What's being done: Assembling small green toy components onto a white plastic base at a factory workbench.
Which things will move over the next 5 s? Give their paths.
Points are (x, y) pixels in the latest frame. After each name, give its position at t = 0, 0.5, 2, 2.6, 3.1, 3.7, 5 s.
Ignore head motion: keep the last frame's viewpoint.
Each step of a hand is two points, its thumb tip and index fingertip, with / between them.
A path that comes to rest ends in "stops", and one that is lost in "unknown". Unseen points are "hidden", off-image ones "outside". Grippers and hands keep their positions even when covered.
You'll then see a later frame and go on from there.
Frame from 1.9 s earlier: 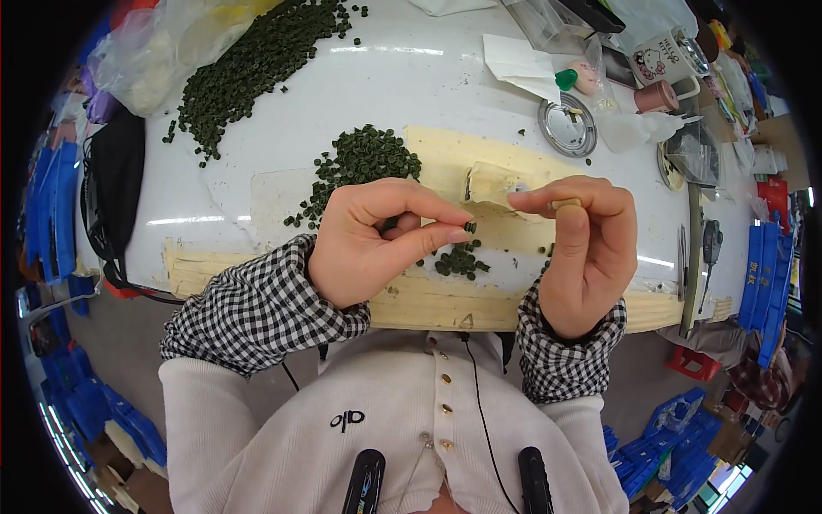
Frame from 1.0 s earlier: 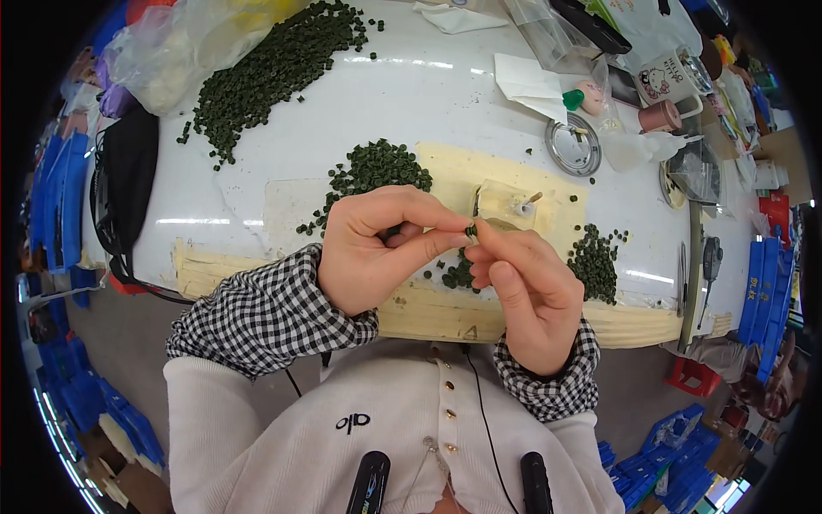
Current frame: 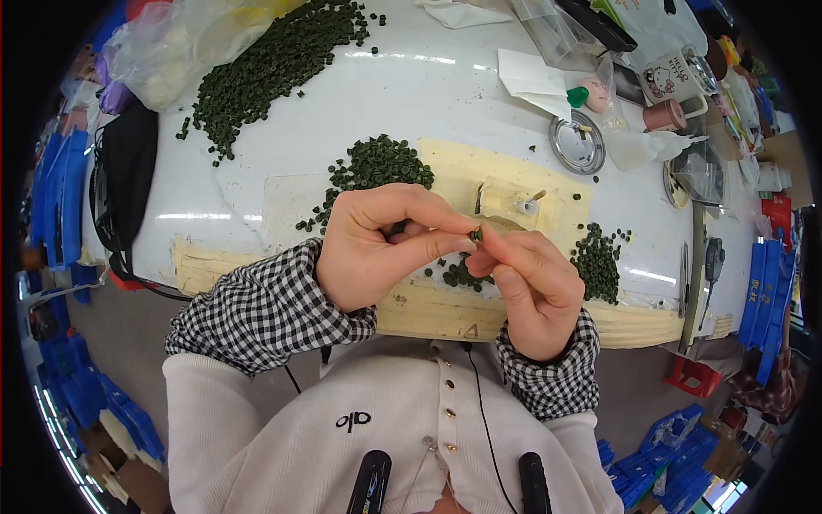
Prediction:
left hand: (447, 248)/(461, 230) (450, 248)/(462, 227) (454, 248)/(462, 231) (450, 225)/(452, 229) (406, 143)/(424, 125) (390, 93)/(408, 76) (408, 95)/(420, 89)
right hand: (495, 268)/(481, 228) (492, 268)/(480, 228) (504, 259)/(500, 223) (594, 231)/(599, 224) (614, 216)/(615, 214) (623, 211)/(629, 201) (630, 212)/(638, 202)

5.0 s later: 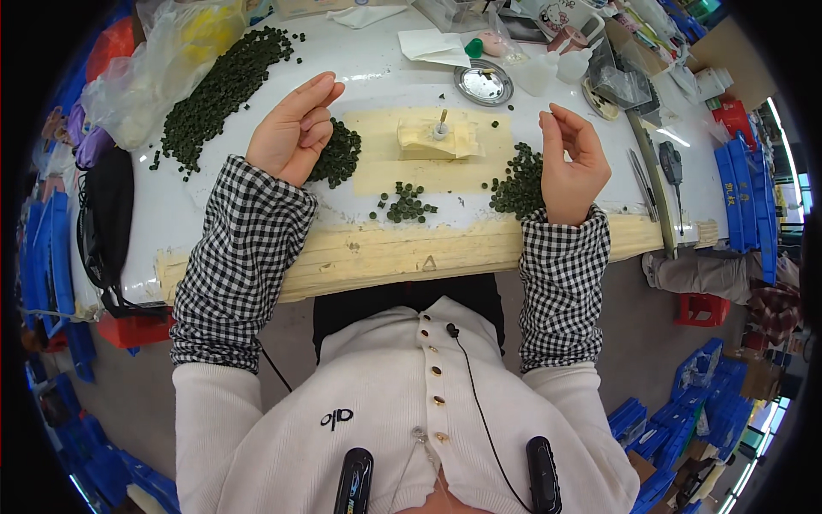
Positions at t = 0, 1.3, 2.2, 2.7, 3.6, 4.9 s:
small green toy wheel: hidden (411, 148) (424, 158) (415, 141) stops
left hand: (324, 80)/(336, 76) (394, 152)/(411, 138) (407, 171)/(410, 155) (399, 160)/(404, 139) (394, 164)/(398, 140) (395, 161)/(397, 142)
right hand: (548, 120)/(552, 109) (444, 156)/(440, 133) (431, 171)/(426, 143) (429, 168)/(417, 128) (428, 173)/(412, 136) (436, 159)/(426, 118)

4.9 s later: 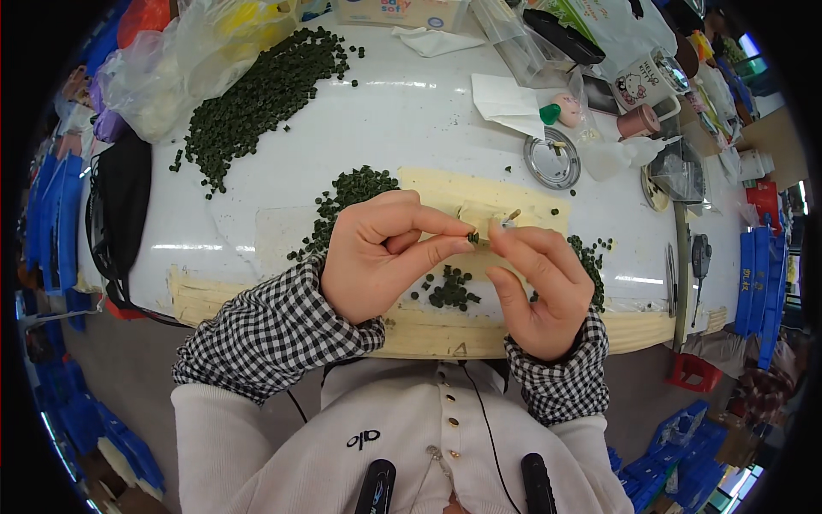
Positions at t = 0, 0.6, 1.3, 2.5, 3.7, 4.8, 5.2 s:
wooden-handled needle applicator: (512, 216) (526, 218) hidden (515, 217) (515, 217) (515, 217) (534, 215)
right hand: (497, 261)/(501, 221) (541, 217)/(549, 209) unknown

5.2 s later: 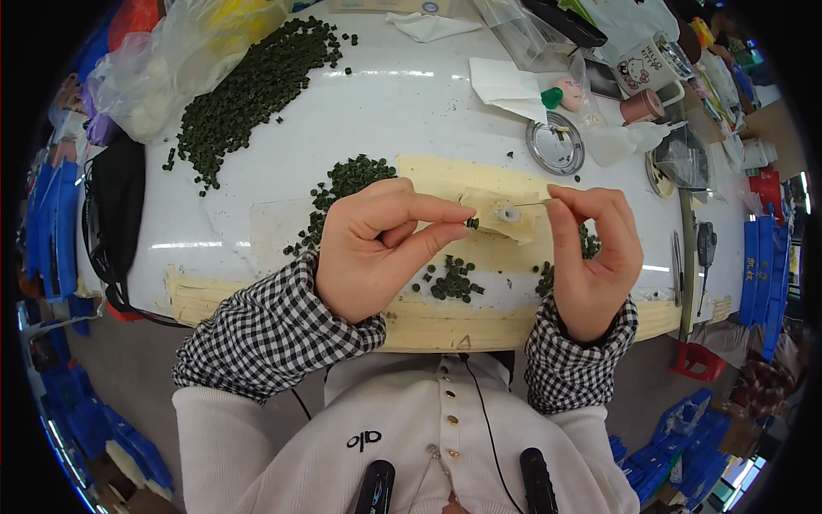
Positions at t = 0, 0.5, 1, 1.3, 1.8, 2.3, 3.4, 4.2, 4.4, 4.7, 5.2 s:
wooden-handled needle applicator: (539, 203) (528, 240) (549, 230) (519, 204) stops
small green toy wheel: (471, 222) (478, 239) (478, 240) (470, 276) hidden hidden hidden hidden hidden hidden hidden
small green toy wheel: hidden hidden hidden hidden hidden hidden (462, 224) (470, 232) (471, 240) stops
small green wheel cap: hidden hidden hidden hidden hidden hidden (504, 240) (501, 242) (497, 243) (487, 242) (480, 242)
left hand: (447, 239)/(460, 216) (453, 253)/(468, 233) (455, 254)/(469, 232) (453, 282)/(465, 266) (456, 236)/(467, 245) (434, 197)/(462, 215) (445, 227)/(467, 215) (451, 242)/(463, 223) (455, 251)/(461, 230) (456, 258)/(462, 234) (462, 242)/(464, 236)
right hand: (548, 208)/(557, 200) (538, 238)/(532, 221) (550, 226)/(548, 214) (532, 204)/(541, 199) (591, 244)/(598, 237) (545, 274)/(550, 269) (516, 247)/(498, 224) (513, 245)/(490, 229) (507, 242)/(485, 234) (498, 242)/(480, 239) (490, 243)/(479, 240)

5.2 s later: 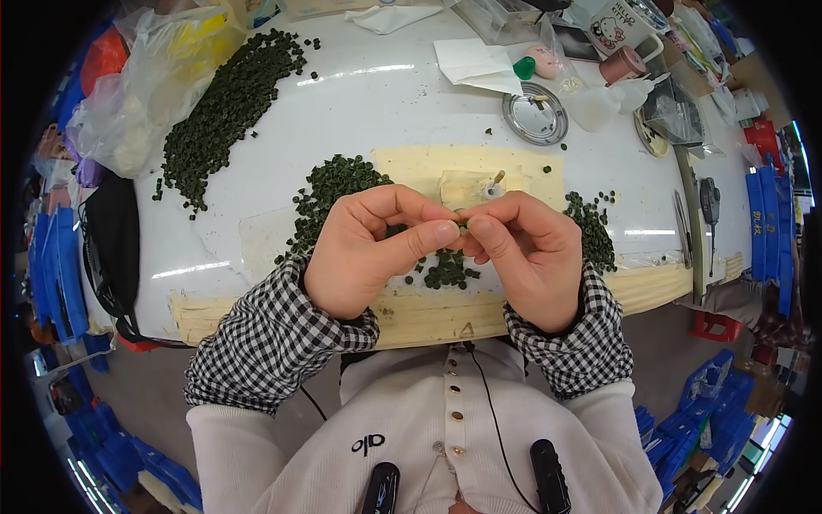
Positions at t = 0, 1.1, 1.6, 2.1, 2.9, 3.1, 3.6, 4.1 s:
small green toy wheel: (460, 225) (442, 197) (442, 192) (446, 193) (447, 199) (448, 199) (447, 201) (452, 205)
left hand: (445, 228)/(447, 222) (419, 191)/(432, 201) (428, 205)/(436, 190) (431, 211)/(437, 188) (421, 218)/(428, 201) (422, 219)/(429, 201) stops
right hand: (474, 225)/(463, 224) (465, 246)/(448, 196) (471, 239)/(450, 188) (474, 243)/(454, 190) (476, 245)/(453, 197) (478, 245)/(455, 196) (477, 247)/(455, 198) (523, 187)/(528, 155)

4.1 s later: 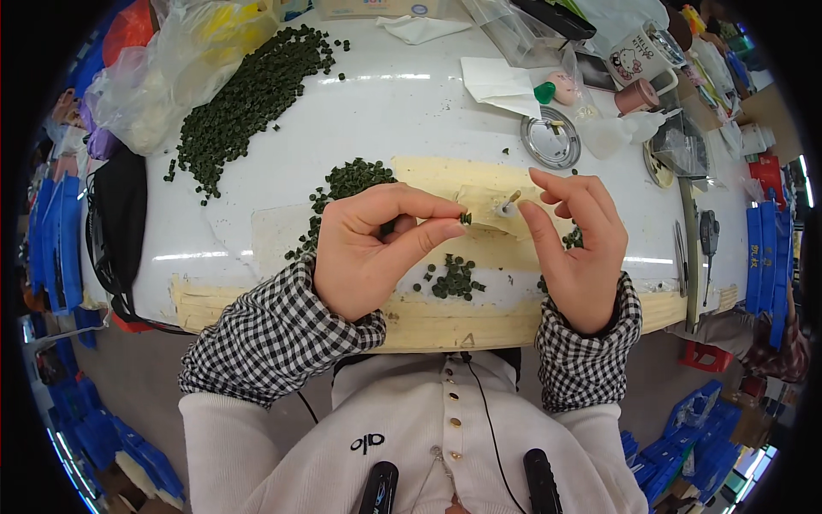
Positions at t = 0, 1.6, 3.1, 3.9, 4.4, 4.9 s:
wooden-handled needle applicator: (512, 198) (512, 224) (505, 192) stops
small green toy wheel: (466, 218) (470, 231) (465, 223) (436, 254) hidden hidden
left hand: (440, 233)/(447, 218) (452, 244)/(457, 228) (440, 237)/(452, 221) (427, 252)/(432, 244) (445, 235)/(448, 234) (448, 234)/(451, 231)
right hand: (535, 207)/(542, 178) (521, 221)/(515, 204) (484, 259)/(473, 217) outside outside outside

